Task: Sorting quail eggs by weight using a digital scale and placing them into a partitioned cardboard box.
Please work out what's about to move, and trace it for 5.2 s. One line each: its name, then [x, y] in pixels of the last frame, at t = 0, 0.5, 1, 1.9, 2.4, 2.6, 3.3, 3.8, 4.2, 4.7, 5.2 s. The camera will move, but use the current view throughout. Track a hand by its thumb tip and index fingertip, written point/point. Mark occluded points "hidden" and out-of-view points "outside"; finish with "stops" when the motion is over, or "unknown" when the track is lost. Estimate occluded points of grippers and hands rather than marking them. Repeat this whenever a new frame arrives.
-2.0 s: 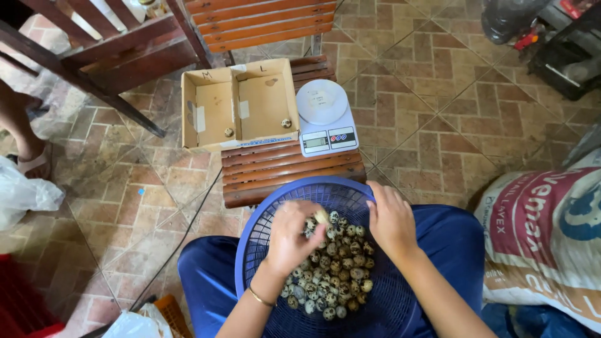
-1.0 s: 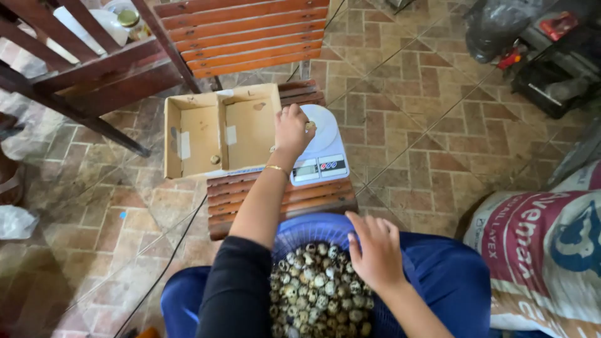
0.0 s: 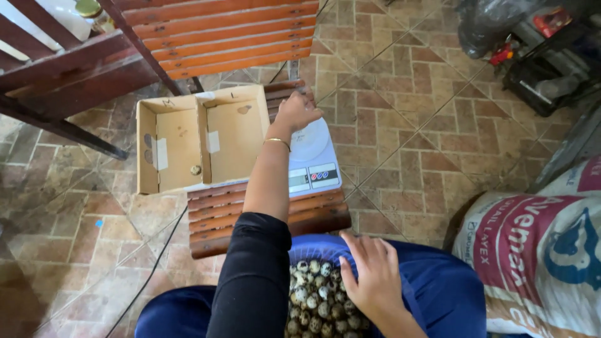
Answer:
pale speckled quail egg: [302, 136] [301, 138] [300, 139] [300, 152] stops
blue plastic basket of quail eggs: [315, 308] [316, 307] [315, 319] [318, 328] [319, 331] [318, 331] [317, 335] [320, 333] [320, 334] [317, 335] [316, 321]
left hand: [321, 112]/[312, 114] [319, 122]/[308, 127] [311, 141]/[298, 138] [277, 196]/[274, 195] [276, 261]/[266, 257] [277, 260]/[263, 257] [276, 260]/[262, 255] [275, 262]/[261, 262] [275, 261]/[263, 260] [281, 203]/[274, 195] [298, 136]/[298, 131]
right hand: [342, 257]/[344, 235] [343, 257]/[344, 235] [343, 259]/[345, 237] [351, 260]/[348, 240] [356, 261]/[356, 243] [355, 259]/[356, 243] [350, 258]/[357, 244] [357, 267]/[352, 245] [358, 268]/[353, 247] [359, 267]/[353, 249] [360, 263]/[355, 242]

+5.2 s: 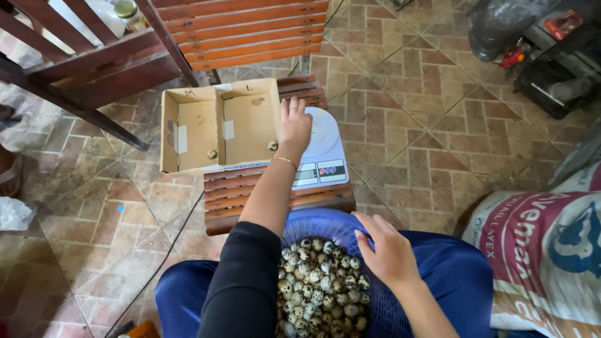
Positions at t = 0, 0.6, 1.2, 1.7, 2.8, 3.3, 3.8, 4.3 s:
whitish speckled quail egg: hidden hidden hidden hidden hidden hidden [327, 256] [332, 271]
blue plastic basket of quail eggs: [317, 291] [318, 292] [316, 293] [320, 294] [318, 309] [318, 307] [319, 317] [319, 317]
left hand: [306, 125]/[306, 121] [308, 126]/[308, 121] [214, 137]/[195, 135] [209, 153]/[201, 151] [315, 280]/[316, 275] [319, 279]/[322, 268] [321, 259]/[325, 244] [327, 262]/[330, 255]
right hand: [359, 233]/[354, 216] [356, 233]/[353, 215] [358, 234]/[356, 214] [352, 234]/[354, 214] [356, 239]/[354, 220] [356, 239]/[354, 220] [339, 260]/[333, 246] [329, 273]/[326, 269]

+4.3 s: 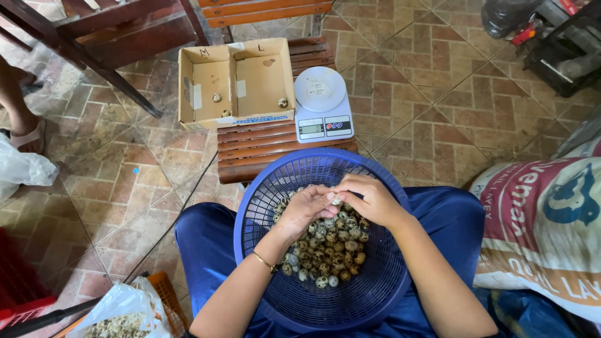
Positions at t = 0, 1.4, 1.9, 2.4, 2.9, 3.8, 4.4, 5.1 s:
right hand: [334, 194]/[331, 193] [331, 200]/[324, 188] [334, 197]/[328, 185] [332, 198]/[326, 185] [332, 196]/[327, 182] [331, 200]/[322, 182] [334, 198]/[333, 186] [339, 191]/[338, 190]

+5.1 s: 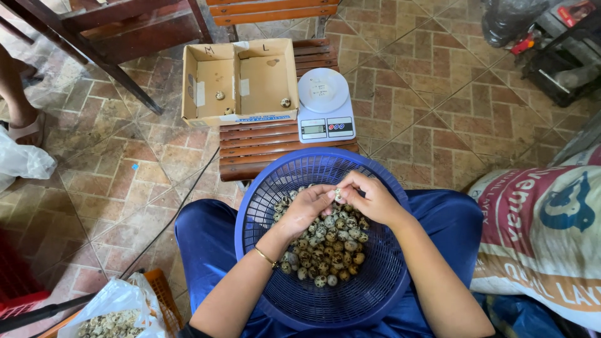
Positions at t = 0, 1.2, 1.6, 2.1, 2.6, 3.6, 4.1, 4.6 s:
whitish speckled quail egg: [340, 196] hidden hidden [324, 88] stops
blue plastic basket of quail eggs: [323, 238] [327, 215] [325, 213] [329, 222] [326, 234] [328, 239] stops
left hand: [333, 193]/[339, 189] [325, 90]/[323, 81] [321, 91]/[324, 91] [320, 109]/[321, 102] [292, 159]/[297, 153] stops
right hand: [340, 190]/[339, 189] [354, 174]/[361, 149] [354, 174]/[359, 151] [354, 174]/[360, 151] [360, 178]/[359, 156] stops

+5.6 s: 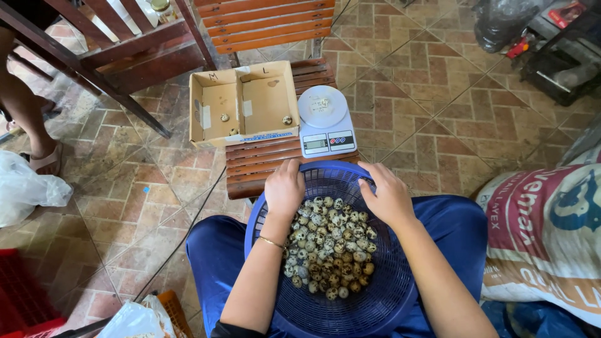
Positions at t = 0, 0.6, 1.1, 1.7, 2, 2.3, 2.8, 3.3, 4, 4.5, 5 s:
blue plastic basket of quail eggs: [332, 249] [331, 249] [331, 250] [332, 250] [331, 250] [331, 250] [332, 249] [332, 249] [330, 247] [333, 243] [331, 227]
left hand: [294, 172]/[298, 168] [293, 172]/[298, 168] [293, 172]/[298, 168] [294, 173]/[298, 169] [294, 173]/[298, 168] [295, 173]/[298, 169] [294, 173]/[298, 169] [295, 173]/[299, 169] [294, 171]/[298, 168] [291, 161]/[297, 156] [322, 104]/[315, 103]

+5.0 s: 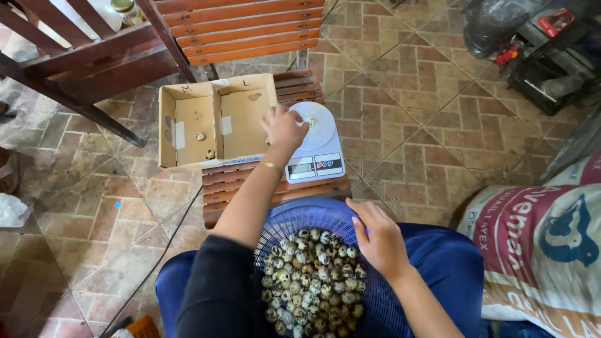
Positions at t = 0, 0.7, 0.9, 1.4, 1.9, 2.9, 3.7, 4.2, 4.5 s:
whitish speckled quail egg: [311, 121] [312, 121] [312, 122] [292, 106] hidden hidden [205, 176] stops
blue plastic basket of quail eggs: [317, 281] [318, 278] [318, 278] [315, 277] [308, 277] [313, 281] [319, 290] [318, 300] [318, 300]
left hand: [307, 126]/[300, 124] [314, 122]/[302, 118] [313, 121]/[303, 118] [285, 108]/[280, 104] [209, 141]/[196, 145] [196, 132]/[199, 121] [310, 248]/[309, 244] [323, 243]/[324, 232] [322, 242]/[327, 236]
right hand: [354, 217]/[344, 203] [356, 219]/[349, 200] [356, 219]/[349, 200] [358, 218]/[350, 200] [356, 217]/[349, 201] [355, 217]/[347, 202] [357, 221]/[349, 205] [339, 241]/[333, 230] [323, 259]/[322, 242]

